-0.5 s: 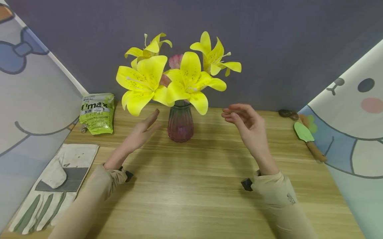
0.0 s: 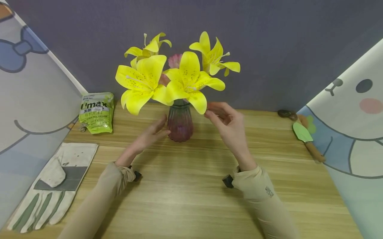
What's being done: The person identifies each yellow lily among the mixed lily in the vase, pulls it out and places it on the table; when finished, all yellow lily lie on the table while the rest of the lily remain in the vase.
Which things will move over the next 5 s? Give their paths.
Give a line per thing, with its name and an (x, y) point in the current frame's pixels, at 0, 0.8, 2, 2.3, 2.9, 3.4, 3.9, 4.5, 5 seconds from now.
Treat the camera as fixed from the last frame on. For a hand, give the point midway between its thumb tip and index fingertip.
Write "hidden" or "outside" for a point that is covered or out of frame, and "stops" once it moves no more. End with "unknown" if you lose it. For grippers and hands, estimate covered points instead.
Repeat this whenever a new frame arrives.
yellow lily: (190, 86) (190, 86) (192, 84) (191, 86) (197, 84) (213, 82) (225, 79) (243, 73) (263, 72)
right hand: (207, 108) (186, 98) (187, 99) (184, 98) (188, 94) (200, 88) (212, 85) (222, 83) (238, 80)

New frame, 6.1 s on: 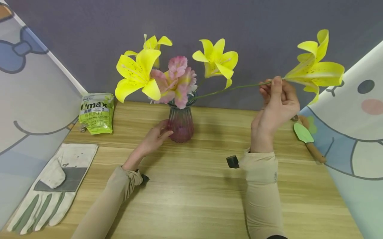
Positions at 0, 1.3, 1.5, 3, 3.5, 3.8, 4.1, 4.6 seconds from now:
yellow lily: (311, 71) (346, 68) (307, 64) (209, 105) (206, 110) stops
right hand: (278, 77) (312, 75) (286, 77) (209, 117) (206, 122) (207, 122) (208, 121) (215, 102)

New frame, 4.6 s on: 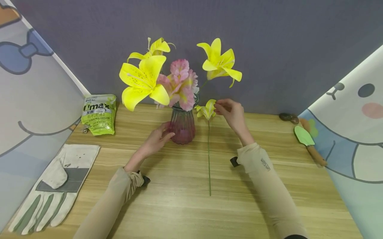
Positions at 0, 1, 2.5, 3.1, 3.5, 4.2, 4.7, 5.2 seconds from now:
yellow lily: (218, 62) (218, 62) (220, 66) (227, 68) (235, 69) (244, 66) (259, 65) (271, 64)
right hand: (216, 104) (211, 87) (205, 81) (209, 81) (213, 78) (222, 77) (234, 74) (245, 71)

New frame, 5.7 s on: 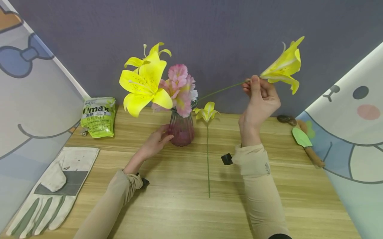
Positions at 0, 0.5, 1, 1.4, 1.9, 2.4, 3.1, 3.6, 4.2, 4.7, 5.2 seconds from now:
yellow lily: (284, 67) (299, 69) (306, 70) (308, 67) (324, 67) (342, 67) (256, 87) (236, 105) (231, 114) stops
right hand: (256, 75) (270, 75) (276, 74) (280, 74) (292, 72) (312, 73) (251, 103) (237, 118) (233, 128) (234, 127) (235, 109)

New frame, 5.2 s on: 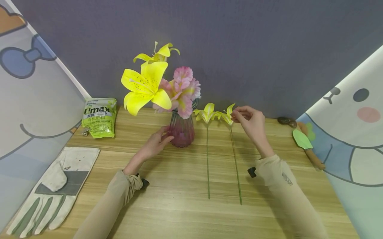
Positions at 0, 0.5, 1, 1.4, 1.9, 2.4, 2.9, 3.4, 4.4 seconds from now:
yellow lily: (146, 88) (146, 88) (146, 88) (146, 88) (146, 88) (145, 86) (144, 87) (148, 89) (176, 77)
right hand: (234, 111) (214, 105) (169, 129) (157, 125) (167, 110) (163, 99) (158, 98) (159, 96) (182, 87)

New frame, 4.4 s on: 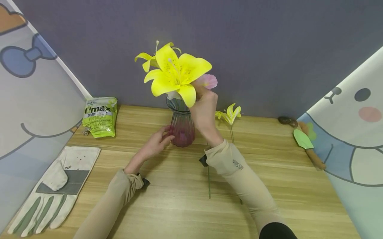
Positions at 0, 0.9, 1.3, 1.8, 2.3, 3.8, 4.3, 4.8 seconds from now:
yellow lily: (177, 76) (223, 70) (228, 66) (249, 64) (268, 64) (328, 67) (334, 66) (324, 60)
right hand: (183, 87) (209, 84) (214, 82) (228, 78) (243, 75) (296, 71) (304, 70) (296, 68)

